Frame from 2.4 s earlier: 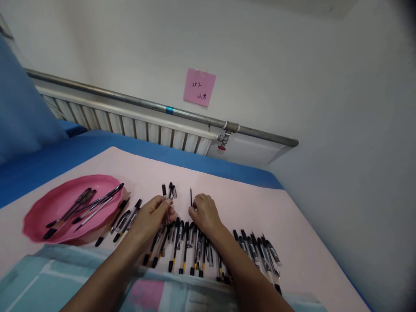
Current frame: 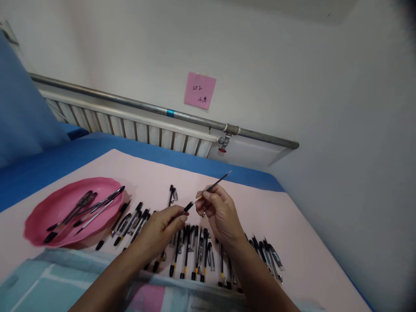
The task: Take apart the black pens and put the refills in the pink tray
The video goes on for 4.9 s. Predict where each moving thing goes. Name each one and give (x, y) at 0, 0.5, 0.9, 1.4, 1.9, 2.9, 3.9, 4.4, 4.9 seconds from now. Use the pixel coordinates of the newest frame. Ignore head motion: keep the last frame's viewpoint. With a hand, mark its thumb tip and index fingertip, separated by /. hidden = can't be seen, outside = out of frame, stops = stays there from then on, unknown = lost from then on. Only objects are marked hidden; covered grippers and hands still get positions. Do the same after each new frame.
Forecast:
black pen refill: (212, 186) (213, 186) (206, 194) (189, 198) (189, 198) hidden hidden hidden hidden
small silver pen tip: (203, 216) (203, 216) (203, 216) (203, 216) (201, 211) (196, 201) stops
left hand: (186, 216)/(188, 222) (186, 217)/(189, 221) (186, 218)/(190, 224) (184, 214)/(188, 211) (184, 214)/(188, 204) (187, 217)/(191, 216) stops
right hand: (204, 192)/(206, 194) (205, 193)/(206, 194) (200, 200)/(199, 198) (214, 208)/(209, 209) (210, 221)/(205, 221) (201, 194)/(201, 192) (199, 197)/(200, 192) (196, 198)/(194, 191) (194, 199)/(190, 199)

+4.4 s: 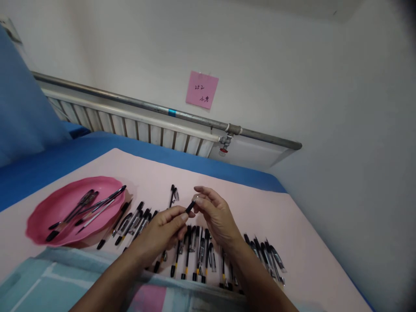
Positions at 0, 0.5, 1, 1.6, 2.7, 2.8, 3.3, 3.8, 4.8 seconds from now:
clear and black pen cap: hidden hidden hidden hidden hidden hidden hidden (203, 207) (195, 200)
left hand: (189, 213)/(193, 217) (190, 214)/(193, 218) (190, 214)/(190, 222) (188, 214)/(190, 222) (187, 214)/(190, 223) (187, 213)/(190, 222) (183, 214)/(187, 209) (185, 216)/(190, 212) (183, 214)/(187, 217)
right hand: (198, 199)/(196, 191) (196, 200)/(192, 199) (195, 201)/(192, 200) (195, 201)/(193, 202) (195, 201)/(192, 201) (196, 202)/(191, 200) (196, 199)/(192, 202) (206, 209)/(204, 211) (196, 201)/(193, 196)

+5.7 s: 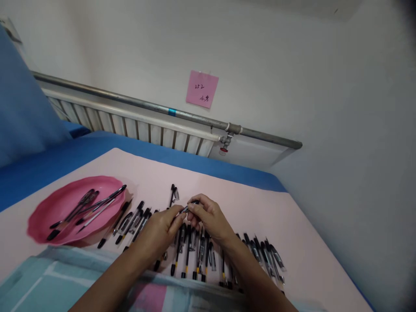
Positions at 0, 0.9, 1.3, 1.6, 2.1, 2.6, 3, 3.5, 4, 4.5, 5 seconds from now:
clear pen barrel with black grip: (171, 198) (171, 198) (171, 198) (167, 191) (168, 188) (166, 179) (177, 195) (191, 189) (210, 204) (207, 211) (203, 214)
black pen refill: hidden hidden hidden (171, 193) (171, 193) (171, 193) (175, 193) (192, 191) (221, 185) (223, 187) (224, 189)
left hand: (183, 214)/(187, 215) (162, 200)/(160, 198) (168, 201)/(166, 198) (166, 198)/(164, 197) (165, 195)/(165, 191) (166, 187)/(165, 188) (168, 201)/(167, 202) (186, 196)/(184, 200) (194, 203)/(195, 203) (194, 213)/(195, 214) (191, 215)/(193, 215)
right hand: (189, 204)/(187, 204) (189, 208)/(186, 208) (188, 207)/(185, 207) (188, 207)/(184, 208) (189, 206)/(186, 207) (196, 202)/(192, 204) (196, 203)/(192, 204) (202, 192)/(197, 190) (230, 180)/(225, 186) (237, 181)/(232, 186) (236, 182)/(229, 186)

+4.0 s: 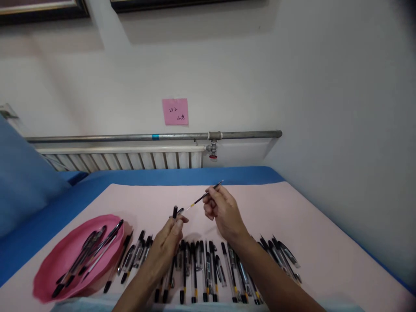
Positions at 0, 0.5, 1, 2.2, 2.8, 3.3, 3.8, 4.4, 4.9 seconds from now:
clear pen barrel with black grip: (174, 221) (170, 229) (171, 232) (170, 213) (171, 221) (172, 214) (186, 227) (184, 230) (185, 233)
black pen refill: (204, 196) (203, 198) (203, 200) (180, 201) (163, 191) (170, 193) hidden hidden hidden
small silver pen tip: hidden (168, 217) (168, 217) hidden (180, 217) (187, 211) (192, 206) (192, 210) (192, 212)
left hand: (182, 220)/(187, 219) (182, 231)/(188, 230) (182, 233)/(187, 233) (172, 216)/(171, 219) (179, 216)/(176, 220) (177, 213)/(181, 219) (185, 224)/(191, 227) (183, 227)/(190, 233) (182, 230)/(191, 239)
right hand: (208, 189)/(207, 196) (210, 189)/(208, 195) (209, 191)/(206, 196) (198, 206)/(195, 208) (184, 219)/(175, 214) (189, 209)/(189, 211) (194, 204)/(194, 204) (195, 208)/(193, 207) (193, 210)/(193, 211)

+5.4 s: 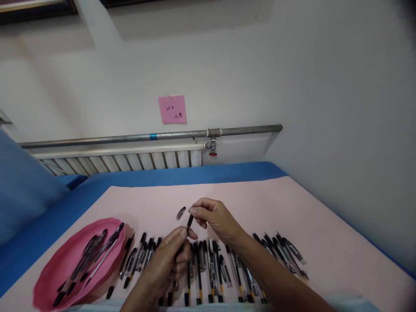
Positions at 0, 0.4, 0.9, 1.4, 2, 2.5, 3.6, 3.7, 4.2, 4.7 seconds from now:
clear pen barrel with black grip: (186, 234) (186, 233) (185, 233) (185, 233) (185, 232) (176, 222) (175, 215) (177, 216) (176, 222) (179, 215)
small silver pen tip: (192, 213) (192, 212) (191, 213) (191, 213) (192, 213) (184, 206) (185, 200) (187, 202) (191, 216) (185, 198)
left hand: (186, 228)/(192, 232) (184, 228)/(191, 231) (184, 226)/(191, 230) (185, 225)/(191, 230) (185, 227)/(191, 231) (177, 225)/(180, 230) (176, 216)/(179, 217) (178, 218)/(181, 219) (174, 223)/(176, 224) (185, 216)/(184, 216)
right hand: (191, 209)/(192, 212) (191, 208)/(191, 213) (190, 209)/(189, 212) (190, 210)/(189, 215) (190, 209)/(187, 215) (191, 207)/(187, 208) (196, 220)/(189, 216) (196, 220)/(189, 216) (196, 222)/(189, 220) (192, 211)/(188, 208)

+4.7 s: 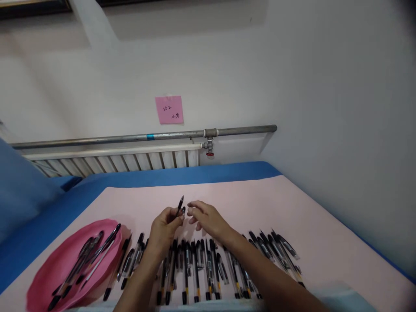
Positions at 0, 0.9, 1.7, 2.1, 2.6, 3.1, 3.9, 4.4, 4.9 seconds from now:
clear pen barrel with black grip: (177, 214) (220, 284) (234, 273) (219, 269) (216, 268) (206, 256) (94, 248) (88, 260) hidden
clear and black pen cap: (183, 211) (241, 250) (258, 250) (232, 255) (222, 256) (210, 253) (99, 240) hidden hidden
left hand: (183, 215)/(181, 215) (232, 283)/(234, 271) (243, 269)/(243, 268) (229, 269)/(228, 281) (219, 269)/(224, 280) (209, 259)/(212, 253) (100, 246)/(99, 252) (90, 249)/(79, 265) (104, 274)/(99, 275)
right hand: (189, 210)/(185, 208) (246, 237)/(237, 220) (258, 237)/(247, 221) (233, 248)/(227, 246) (219, 250)/(230, 264) (211, 252)/(216, 265) (217, 268)/(218, 274) (216, 274)/(216, 281) (216, 277)/(214, 282)

